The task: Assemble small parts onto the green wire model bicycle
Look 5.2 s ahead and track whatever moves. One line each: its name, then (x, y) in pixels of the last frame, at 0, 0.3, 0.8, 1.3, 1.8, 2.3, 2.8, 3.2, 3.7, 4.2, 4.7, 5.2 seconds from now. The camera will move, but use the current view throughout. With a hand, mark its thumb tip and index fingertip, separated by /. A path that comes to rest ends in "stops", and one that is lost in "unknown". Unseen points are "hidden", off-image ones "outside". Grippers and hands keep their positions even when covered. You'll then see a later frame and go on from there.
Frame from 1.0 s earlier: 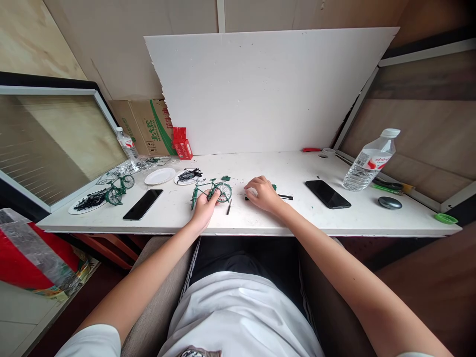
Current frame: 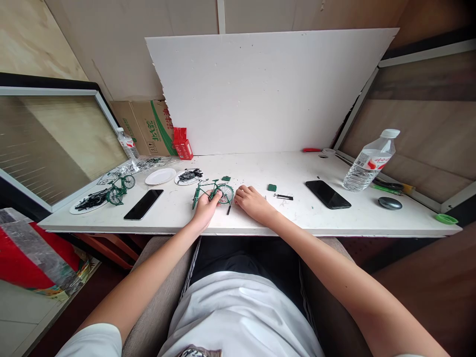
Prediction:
right hand: (237, 201)/(238, 204) (238, 201)/(238, 202) (246, 198)/(245, 203) (251, 195)/(246, 199) (246, 197)/(245, 201) (244, 195)/(243, 198) (244, 201)/(243, 203) (240, 198)/(240, 202) (241, 197)/(240, 202) (239, 190)/(239, 191) stops

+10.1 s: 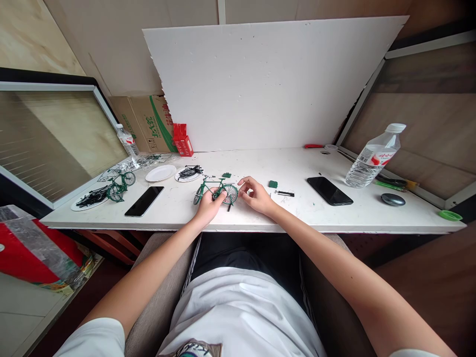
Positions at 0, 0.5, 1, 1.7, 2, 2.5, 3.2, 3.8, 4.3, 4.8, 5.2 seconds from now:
left hand: (227, 191)/(226, 191) (226, 189)/(224, 190) (226, 189)/(225, 190) (227, 191)/(225, 192) (227, 191)/(225, 192) (228, 193)/(225, 192) (230, 194)/(226, 192) (231, 196)/(227, 190) stops
right hand: (240, 195)/(239, 186) (238, 190)/(239, 183) (238, 192)/(239, 184) (237, 194)/(235, 192) (237, 197)/(237, 193) (238, 196)/(239, 196) (238, 195)/(240, 197) (239, 191)/(239, 195) (239, 192)/(240, 198) (237, 191)/(238, 195) (237, 191)/(242, 199)

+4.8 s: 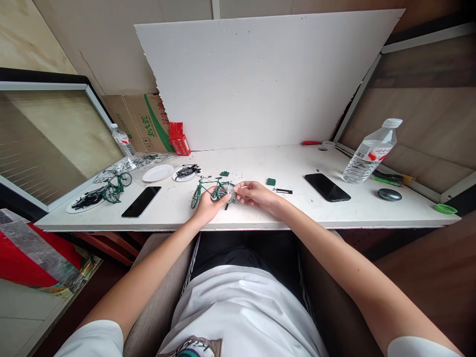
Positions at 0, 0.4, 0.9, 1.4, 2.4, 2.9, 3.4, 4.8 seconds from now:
right hand: (235, 190)/(236, 193) (235, 190)/(240, 197) (235, 189)/(240, 197) (252, 180)/(253, 184) (247, 189)/(247, 192) (247, 187)/(246, 190) (233, 192)/(233, 193) (233, 197)/(232, 196)

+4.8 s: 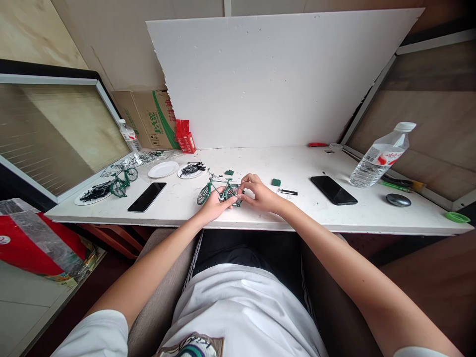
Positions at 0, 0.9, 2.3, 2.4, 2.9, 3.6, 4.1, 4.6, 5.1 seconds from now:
green wire model bicycle: (220, 189) (220, 189) (218, 189) (217, 189) (218, 188) (217, 189) (216, 188) (212, 184) (214, 183)
small black screwdriver: (231, 206) (231, 206) (231, 206) (231, 206) (231, 206) (231, 206) (231, 206) (235, 204) (248, 169)
left hand: (238, 197)/(235, 192) (237, 196)/(235, 191) (233, 194)/(229, 195) (233, 195)/(229, 195) (232, 192)/(232, 193) (233, 192)/(232, 193) (231, 190)/(228, 191) (225, 185)/(218, 187) (228, 186)/(226, 187)
right hand: (238, 196)/(237, 195) (238, 195)/(237, 195) (235, 190)/(235, 193) (236, 190)/(235, 192) (236, 189)/(235, 191) (236, 189)/(235, 192) (243, 184)/(242, 183) (237, 201)/(234, 205) (253, 171)/(249, 170)

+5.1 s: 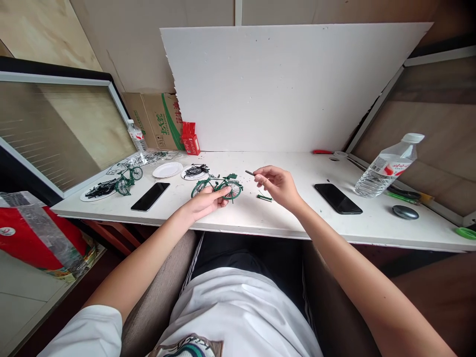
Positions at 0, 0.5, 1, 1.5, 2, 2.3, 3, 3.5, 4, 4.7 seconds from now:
green wire model bicycle: (218, 185) (221, 189) (223, 191) (224, 192) (224, 193) (224, 193) (224, 194) (224, 195) (216, 187) (212, 190)
small black screwdriver: (252, 174) (252, 172) (245, 179) (244, 184) (243, 186) (243, 187) (242, 186) (242, 186) (244, 189) (241, 191)
left hand: (231, 189)/(229, 190) (237, 194)/(238, 191) (241, 199)/(243, 195) (241, 200)/(243, 196) (241, 201)/(243, 197) (241, 201)/(243, 197) (242, 201)/(243, 197) (242, 202)/(243, 198) (240, 194)/(232, 189) (233, 187)/(226, 179)
right hand: (257, 176)/(253, 174) (254, 176)/(252, 177) (248, 184)/(249, 178) (245, 186)/(246, 183) (245, 189)/(245, 185) (245, 188)/(244, 186) (244, 190)/(243, 185) (242, 192)/(244, 188) (246, 191)/(242, 190) (240, 194)/(255, 202)

